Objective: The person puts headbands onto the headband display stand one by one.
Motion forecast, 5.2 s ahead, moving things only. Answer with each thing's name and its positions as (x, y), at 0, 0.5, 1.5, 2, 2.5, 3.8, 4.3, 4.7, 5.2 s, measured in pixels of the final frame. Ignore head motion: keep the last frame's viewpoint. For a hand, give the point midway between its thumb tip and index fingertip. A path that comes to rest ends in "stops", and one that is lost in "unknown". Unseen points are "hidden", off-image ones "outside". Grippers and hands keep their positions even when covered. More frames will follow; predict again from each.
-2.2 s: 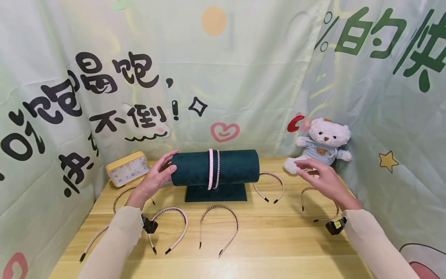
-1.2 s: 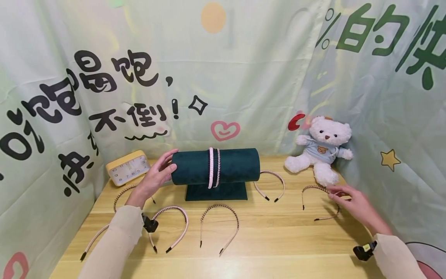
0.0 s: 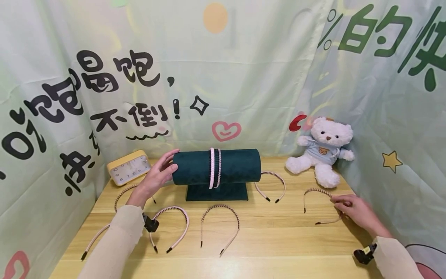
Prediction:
thin pink-and-black toothed headband: (323, 204) (323, 206) (326, 209) (328, 214) (323, 212) (323, 194) (313, 177) (300, 169) (286, 164)
right hand: (338, 203) (337, 204) (341, 202) (340, 202) (339, 205) (338, 187) (324, 171) (311, 163) (295, 158)

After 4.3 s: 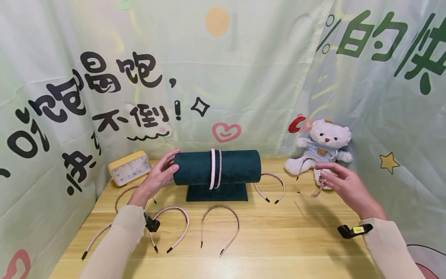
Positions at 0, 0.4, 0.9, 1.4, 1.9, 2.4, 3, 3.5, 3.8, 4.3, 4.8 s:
thin pink-and-black toothed headband: (312, 177) (300, 170) (285, 165) (272, 165) (264, 164) (261, 164) (260, 164) (258, 165) (254, 165) (250, 165) (244, 166)
right hand: (323, 171) (310, 164) (295, 159) (281, 158) (269, 155) (263, 155) (263, 155) (260, 157) (257, 157) (253, 157) (246, 158)

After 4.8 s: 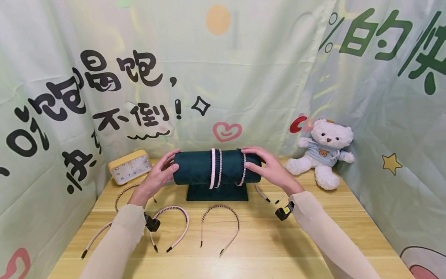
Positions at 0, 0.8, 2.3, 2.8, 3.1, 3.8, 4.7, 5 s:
thin pink-and-black toothed headband: (245, 166) (236, 167) (227, 167) stops
right hand: (246, 158) (237, 159) (228, 160) (237, 157) (250, 156) (275, 160) (279, 170) (280, 175)

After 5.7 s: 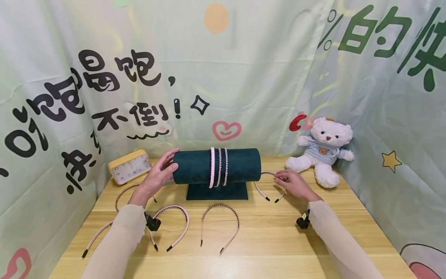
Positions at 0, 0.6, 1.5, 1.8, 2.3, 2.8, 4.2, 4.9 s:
wider light pink toothed headband: (271, 185) (271, 189) (277, 191) (279, 193) (279, 194) (280, 197) (279, 195) (283, 193)
right hand: (279, 179) (280, 180) (285, 185) (288, 188) (281, 186) (286, 189) (293, 189) (298, 185)

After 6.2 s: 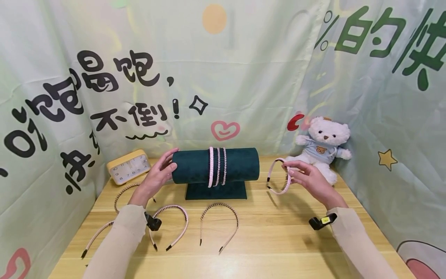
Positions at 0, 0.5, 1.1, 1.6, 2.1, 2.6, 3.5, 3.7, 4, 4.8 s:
wider light pink toothed headband: (280, 176) (275, 170) (265, 165) (260, 165) (259, 164) (258, 164) (255, 164) (252, 164) (250, 164) (247, 164)
right hand: (290, 169) (283, 161) (269, 155) (262, 152) (260, 152) (259, 152) (258, 157) (256, 158) (253, 157) (250, 160)

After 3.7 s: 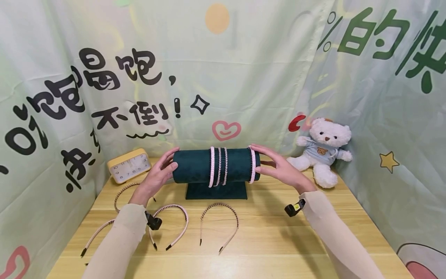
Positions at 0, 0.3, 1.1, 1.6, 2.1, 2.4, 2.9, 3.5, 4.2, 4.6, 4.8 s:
wider light pink toothed headband: (254, 164) (251, 164) (248, 165) (244, 165) (237, 166) (234, 166) stops
right hand: (257, 158) (255, 157) (251, 160) (247, 160) (239, 159) (237, 159) (235, 159) (234, 159) (261, 151) (271, 160) (275, 168)

